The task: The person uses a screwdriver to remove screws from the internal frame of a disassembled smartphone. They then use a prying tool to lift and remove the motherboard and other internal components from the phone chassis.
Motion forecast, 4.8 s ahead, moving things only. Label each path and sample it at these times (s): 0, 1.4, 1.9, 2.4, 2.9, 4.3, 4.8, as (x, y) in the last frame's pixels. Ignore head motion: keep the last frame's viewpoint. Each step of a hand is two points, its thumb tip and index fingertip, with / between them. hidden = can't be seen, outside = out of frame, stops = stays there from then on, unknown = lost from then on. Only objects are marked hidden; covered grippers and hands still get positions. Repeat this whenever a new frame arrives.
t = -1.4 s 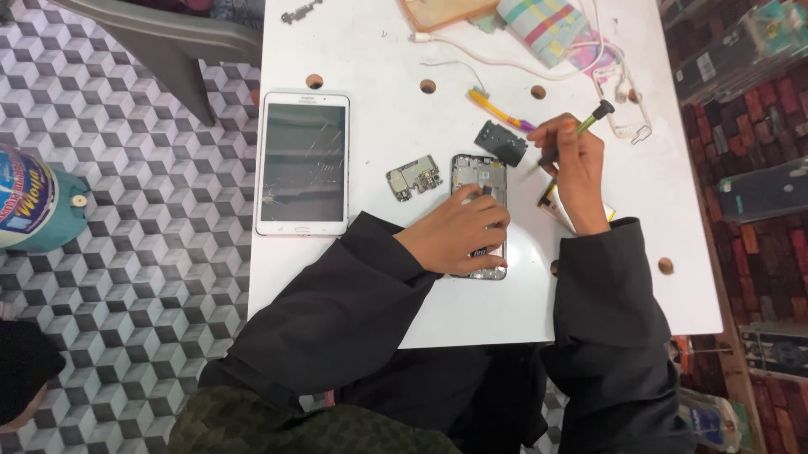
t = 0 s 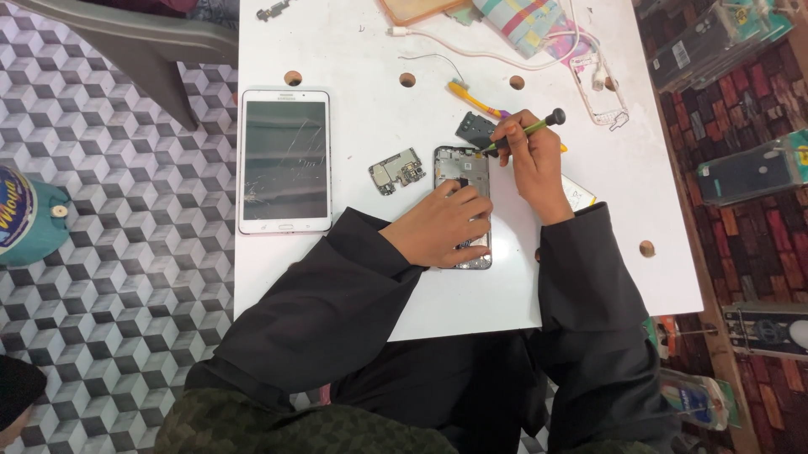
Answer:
green and black screwdriver: (520, 134) (523, 137) (520, 139) (521, 142) (524, 139) (507, 139) (505, 139)
small charging circuit board: hidden hidden (401, 175) (400, 177) (405, 182) (460, 255) (462, 255)
left hand: (486, 256)/(474, 233) (408, 206)/(415, 171) (409, 175)/(412, 175) (405, 173)/(412, 173) (417, 192)/(410, 180) (473, 272)/(474, 248) (473, 249)/(480, 245)
right hand: (512, 121)/(499, 138) (508, 126)/(496, 141) (505, 130)/(491, 145) (501, 135)/(492, 145) (497, 134)/(490, 143) (478, 146)/(495, 106) (478, 146)/(489, 115)

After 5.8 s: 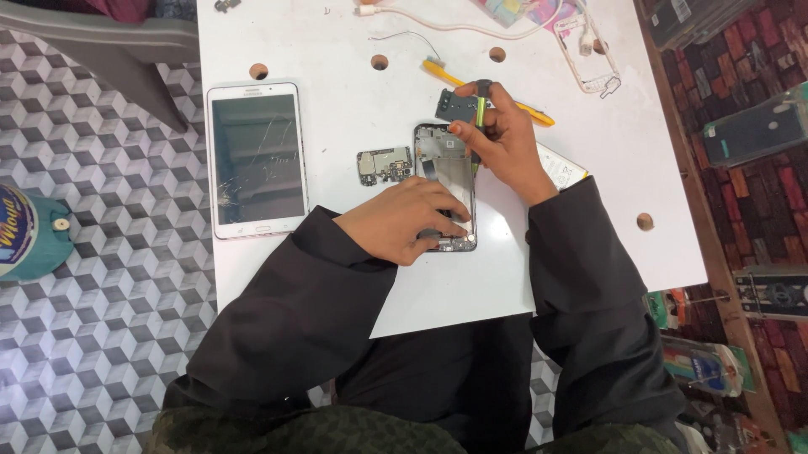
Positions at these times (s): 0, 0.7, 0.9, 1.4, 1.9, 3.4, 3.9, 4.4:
green and black screwdriver: (480, 117) (480, 117) (480, 116) (481, 116) (481, 115) (501, 123) (499, 101) (492, 99)
small charging circuit board: (447, 242) (441, 247) (443, 247) (453, 265) (455, 254) hidden hidden hidden
left hand: (431, 248)/(462, 240) (450, 253)/(465, 242) (454, 246)/(464, 243) (444, 291)/(467, 243) (446, 277)/(461, 252) (382, 135)/(384, 130) (404, 151)/(401, 144) (419, 167)/(418, 148)
right hand: (453, 128)/(460, 94) (454, 126)/(460, 95) (455, 126)/(461, 95) (454, 125)/(461, 95) (455, 123)/(461, 95) (507, 89)/(503, 107) (512, 78)/(513, 82) (483, 92)/(491, 85)

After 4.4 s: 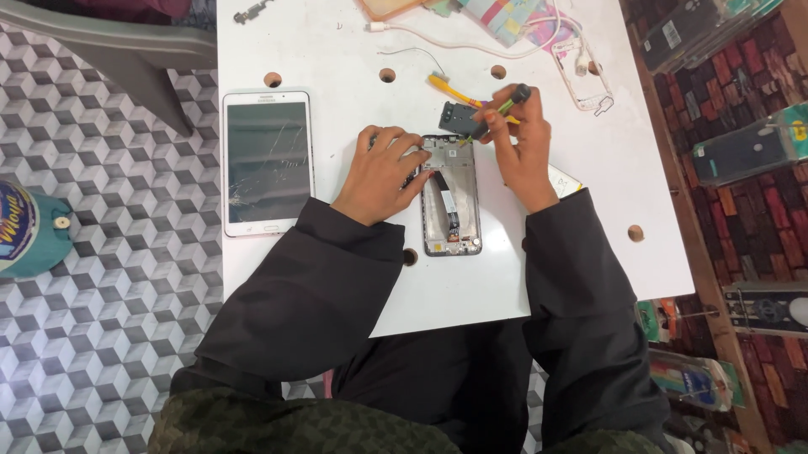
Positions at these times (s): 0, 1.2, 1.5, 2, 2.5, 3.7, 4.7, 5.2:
green and black screwdriver: (497, 113) (487, 122) (486, 131) (490, 130) (495, 130) (488, 137) (495, 122) (488, 130)
right hand: (490, 107)/(497, 100) (481, 132)/(487, 114) (482, 136)/(480, 117) (501, 137)/(484, 123) (504, 139)/(491, 133) (477, 143)/(483, 103) (475, 141)/(485, 114) (477, 144)/(481, 115)

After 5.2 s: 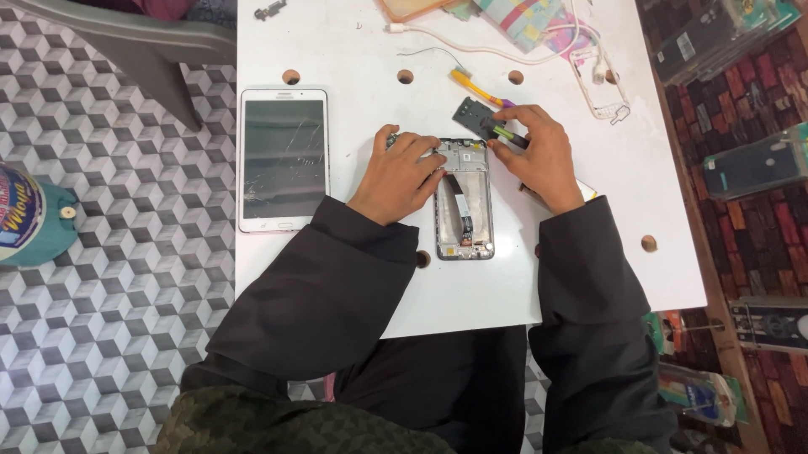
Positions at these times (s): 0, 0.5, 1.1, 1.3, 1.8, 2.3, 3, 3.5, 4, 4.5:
green and black screwdriver: (504, 132) (500, 134) (494, 134) (490, 136) (503, 124) (497, 132) (426, 112) (348, 71) (392, 74) (392, 74)
purple screwdriver with white cap: hidden hidden hidden hidden hidden hidden hidden (315, 45) (350, 83) (395, 93)
black plastic motherboard cover: (476, 119) (476, 119) (471, 113) (472, 114) (477, 116) (480, 125) (470, 136) stops
left hand: (440, 174)/(442, 162) (440, 174)/(442, 162) (439, 172)/(441, 160) (439, 173)/(441, 162) (441, 172)/(442, 162) (444, 164)/(455, 137) (407, 133)/(405, 132) (372, 124)/(349, 86) (369, 120)/(359, 88) (392, 115)/(391, 110)
right hand: (493, 147)/(498, 118) (490, 147)/(490, 115) (491, 139)/(489, 109) (489, 141)/(486, 106) (489, 143)/(494, 103) (491, 139)/(490, 125) (474, 143)/(499, 87) (472, 144)/(471, 120) (473, 151)/(468, 127) (483, 139)/(481, 115)

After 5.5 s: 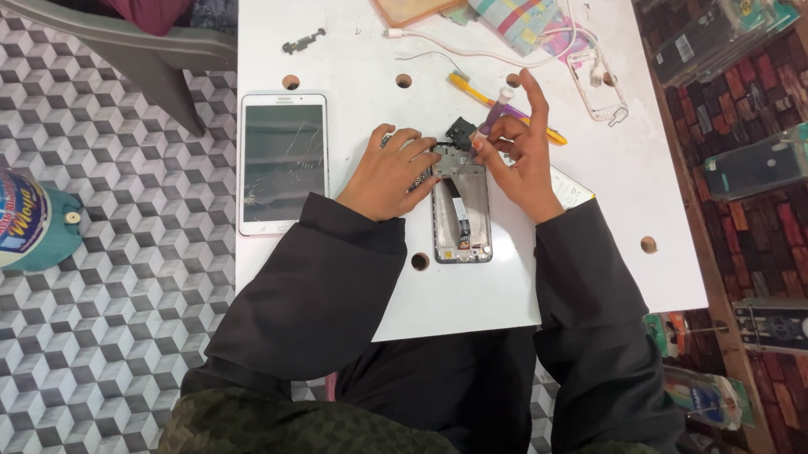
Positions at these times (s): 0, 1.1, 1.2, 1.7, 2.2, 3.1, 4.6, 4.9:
purple screwdriver with white cap: (492, 117) (498, 132) (506, 123) (510, 129) (517, 131) (535, 118) (495, 135) (490, 139)
phone motherboard: (420, 178) (420, 178) (410, 174) (408, 179) (409, 154) (428, 167) (459, 149) (459, 153)
black plastic motherboard cover: (463, 134) (479, 118) (486, 116) (493, 135) stops
left hand: (435, 180)/(436, 158) (430, 178)/(436, 143) (418, 180)/(426, 135) (412, 196)/(410, 171) (421, 155)/(426, 137) (435, 157)/(431, 137) (445, 195)/(447, 187) (447, 194)/(439, 178)
right hand: (479, 142)/(528, 78) (493, 138)/(491, 119) (507, 130)/(503, 112) (511, 129)/(504, 107) (514, 121)/(510, 106) (523, 117)/(498, 126) (473, 154)/(474, 135) (471, 159)/(470, 136)

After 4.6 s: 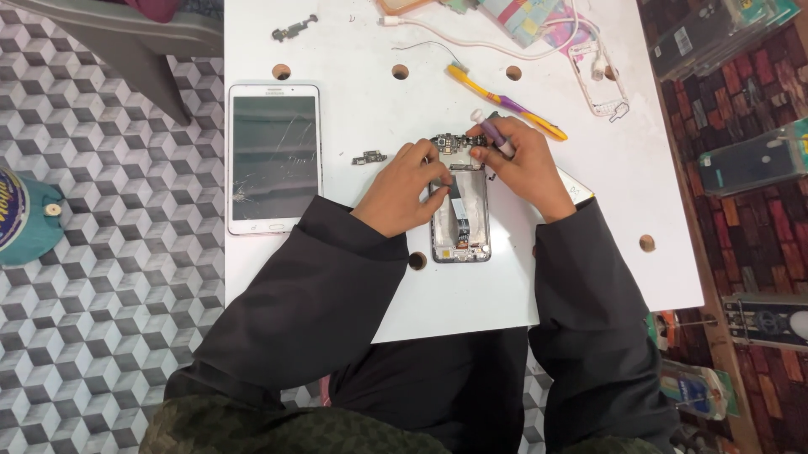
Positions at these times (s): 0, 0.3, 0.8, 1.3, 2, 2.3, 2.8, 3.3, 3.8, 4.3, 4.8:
purple screwdriver with white cap: (494, 135) (489, 139) (559, 124) (525, 120) (503, 125) (495, 130) (488, 136) (496, 131) (484, 144) (477, 150) (490, 134)
black plastic motherboard cover: (497, 136) (497, 136) (497, 136) (500, 131) (474, 106) (469, 106) (460, 113) (469, 105) (456, 120) (448, 129) (460, 110)
left hand: (443, 195)/(444, 187) (444, 195)/(437, 178) (414, 158)/(421, 146) (432, 174)/(437, 152) (450, 189)/(450, 157) (449, 191)/(448, 158) (453, 196)/(452, 157) (454, 196)/(450, 153) (457, 198)/(449, 145) (457, 199)/(452, 158) (455, 201)/(446, 149)
right hand: (471, 154)/(472, 134) (469, 159)/(468, 136) (528, 150)/(547, 132) (509, 154)/(526, 130) (483, 146)/(475, 120) (478, 146)/(475, 120) (471, 152)/(466, 125) (478, 143)/(473, 116) (467, 158)/(465, 117) (465, 164)/(459, 124) (475, 142)/(470, 113)

